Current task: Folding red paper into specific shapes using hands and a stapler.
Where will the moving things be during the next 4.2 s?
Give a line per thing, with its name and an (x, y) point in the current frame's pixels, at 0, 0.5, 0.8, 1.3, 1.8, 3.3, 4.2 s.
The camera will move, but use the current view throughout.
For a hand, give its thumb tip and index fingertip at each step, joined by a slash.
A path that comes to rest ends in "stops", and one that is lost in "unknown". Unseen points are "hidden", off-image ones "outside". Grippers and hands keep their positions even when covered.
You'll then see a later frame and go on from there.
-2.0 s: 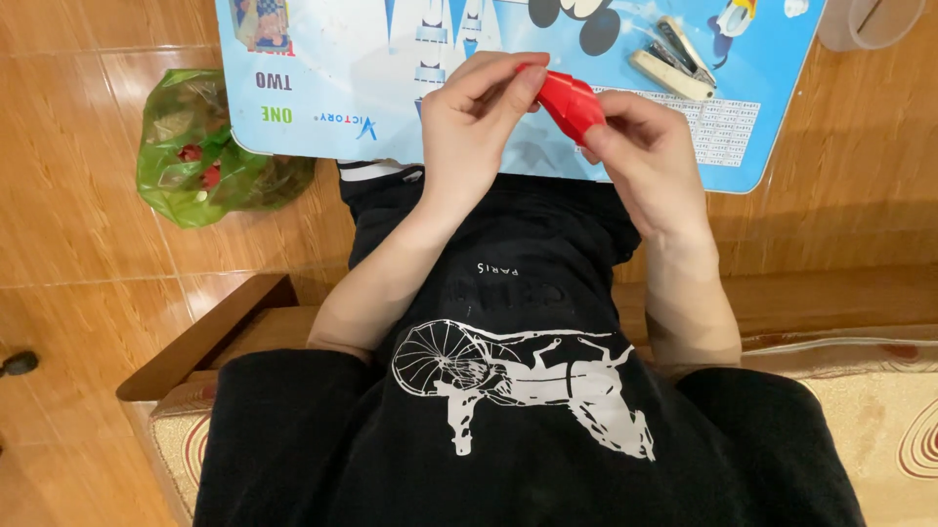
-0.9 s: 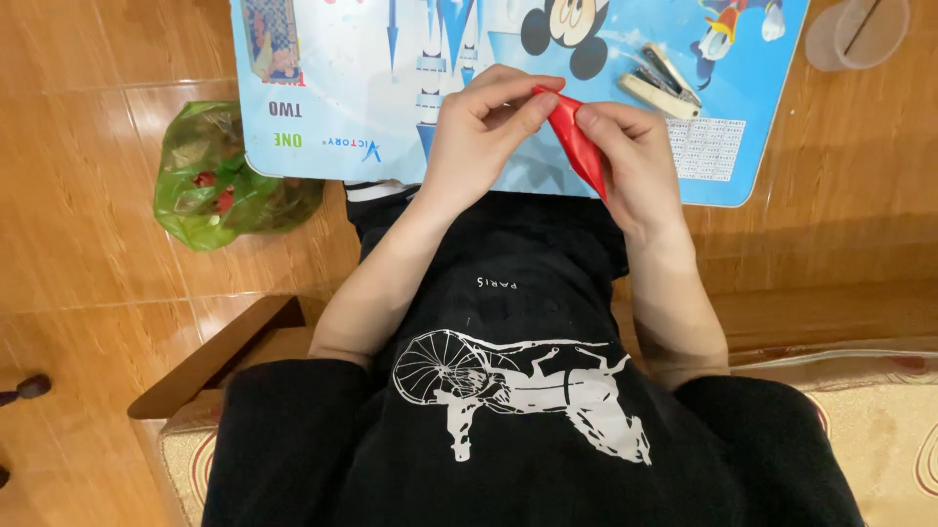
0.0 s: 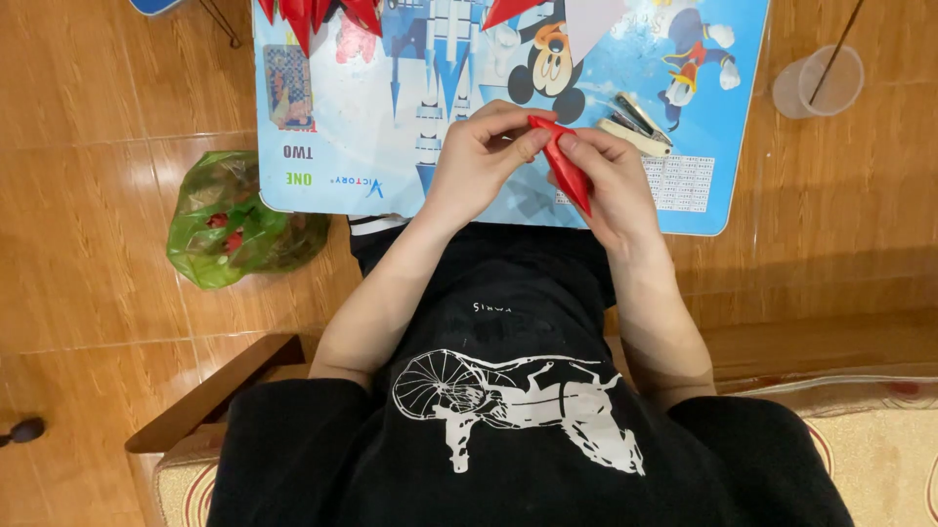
folded red paper petal: (566, 168) (559, 167) (547, 154) (536, 147) (549, 160) (533, 91) (527, 122)
cream stapler: (638, 129) (638, 129) (638, 129) (599, 148) (584, 171) (597, 131) (587, 143)
left hand: (544, 136)/(553, 116) (536, 133)/(546, 114) (523, 126)/(533, 112) (513, 119)/(522, 106) (535, 144)/(545, 124) (492, 121)/(485, 90) (521, 137)/(520, 119)
right hand: (571, 138)/(556, 138) (568, 140)/(554, 137) (603, 122)/(587, 118) (605, 157)/(612, 136) (578, 194)/(574, 155) (584, 146)/(601, 94) (583, 87)/(570, 74)

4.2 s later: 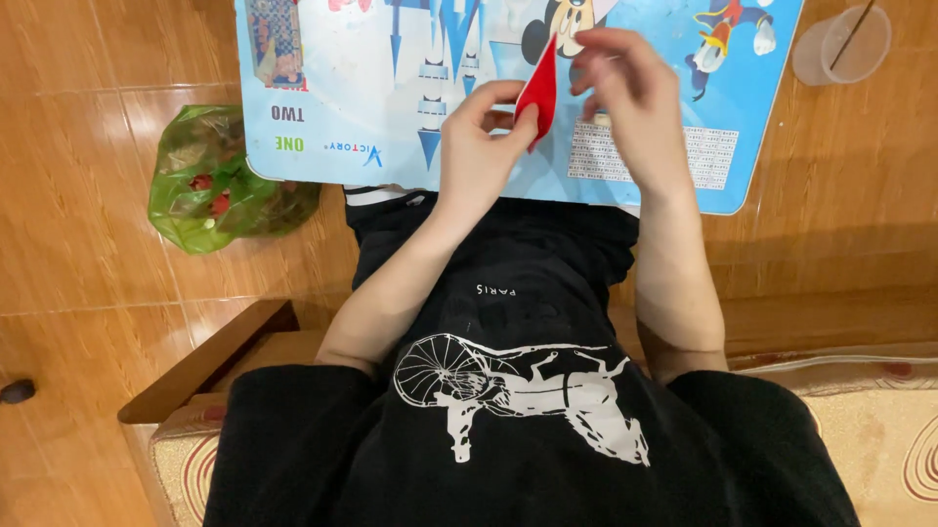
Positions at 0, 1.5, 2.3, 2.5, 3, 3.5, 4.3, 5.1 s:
folded red paper petal: (539, 92) (509, 22) outside outside hidden hidden hidden hidden
red paper triangle: outside outside outside outside outside (551, 7) (479, 108) outside
red paper triangle: hidden hidden hidden hidden hidden hidden (555, 19) (582, 6)
white paper triangle: outside outside outside outside outside (629, 21) outside outside
left hand: (533, 109)/(532, 88) (523, 75)/(524, 57) outside (361, 4)/outside (533, 35)/outside (529, 71)/(526, 40) (481, 137)/(476, 107) (530, 53)/(534, 3)
right hand: (606, 55)/(592, 39) (535, 107)/(524, 108) (530, 126)/(517, 135) (527, 125)/(516, 132) (597, 31)/outside (641, 38)/(655, 7) (545, 32)/outside (585, 23)/outside

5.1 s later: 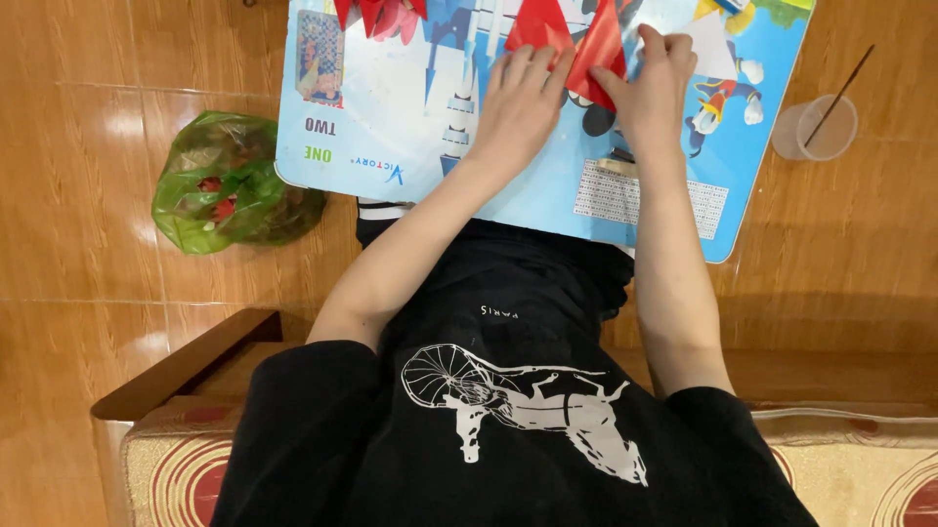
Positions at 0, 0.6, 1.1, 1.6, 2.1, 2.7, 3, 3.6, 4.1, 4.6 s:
red paper triangle: (538, 26) (618, 37) stops
red paper triangle: (598, 59) (602, 60) (605, 73) (573, 81) (519, 62) (517, 95) (551, 132) (566, 135) (547, 153) (535, 141)
red paper triangle: hidden hidden hidden hidden (608, 36) (672, 53) stops
left hand: (549, 92)/(559, 50) (569, 123)/(575, 86) (570, 74)/(567, 53) (544, 63)/(542, 58) (482, 64)/(483, 48) (488, 93)/(494, 70) (525, 111)/(542, 104) (514, 108)/(544, 99) (523, 123)/(541, 108) (523, 118)/(527, 108)
right hand: (599, 73)/(638, 29) (601, 66)/(627, 56) (604, 85)/(604, 71) (597, 92)/(598, 85) (608, 61)/(624, 27) (575, 67)/(568, 43) (564, 112)/(566, 79) (616, 96)/(605, 90) (598, 126)/(596, 114) (587, 147)/(587, 105)

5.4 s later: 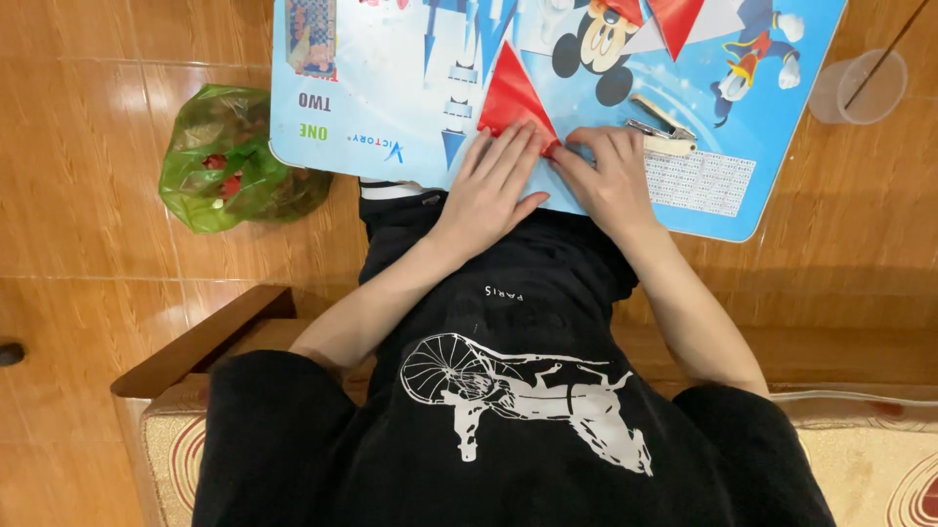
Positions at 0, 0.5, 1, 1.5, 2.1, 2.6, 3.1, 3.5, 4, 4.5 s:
red paper triangle: (513, 102) (533, 103) (517, 114) (507, 131) (517, 112) (536, 127) (541, 132) (538, 127) stops
left hand: (542, 192)/(537, 137) (518, 183)/(513, 135) (533, 186)/(536, 144) (513, 181)/(515, 159) (525, 162)/(535, 140) (539, 158)/(532, 145) (538, 134)/(539, 121) (541, 129)/(542, 116) (539, 124)/(538, 116) (538, 121)/(538, 110)
right hand: (559, 165)/(556, 148) (546, 185)/(550, 152) (558, 186)/(552, 155) (579, 175)/(574, 155) (558, 167)/(557, 144) (567, 168)/(564, 149) (566, 168)/(563, 135) (566, 162)/(566, 138) (571, 166)/(566, 131) (574, 167)/(575, 132)

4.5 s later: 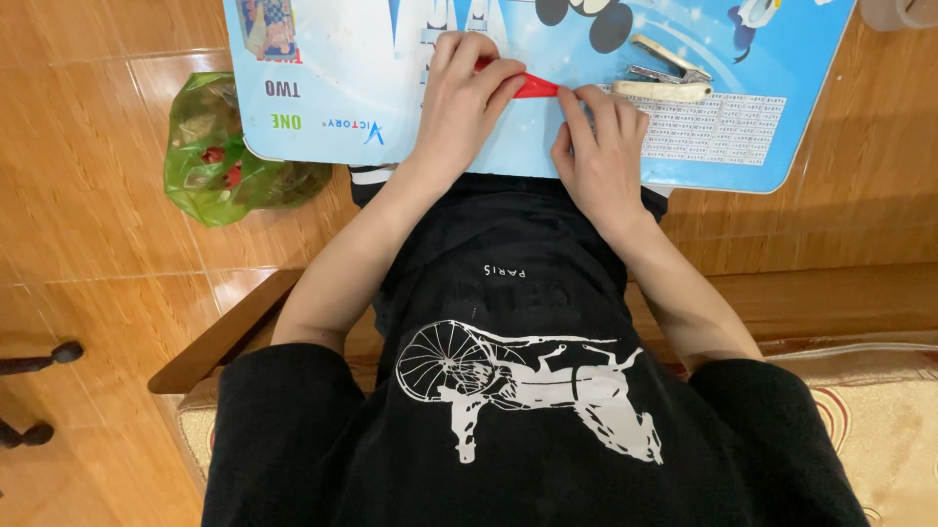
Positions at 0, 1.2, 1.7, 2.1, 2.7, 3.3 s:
red paper triangle: (529, 85) (529, 87) (528, 88) (527, 86) (487, 75) (478, 79)
left hand: (521, 83)/(519, 71) (520, 83)/(520, 72) (518, 79)/(520, 72) (517, 79)/(518, 71) (519, 132)/(526, 92) (523, 138)/(522, 85)
right hand: (568, 130)/(564, 91) (569, 130)/(562, 87) (569, 130)/(559, 86) (571, 130)/(563, 85) (556, 143)/(557, 98) (539, 140)/(545, 91)

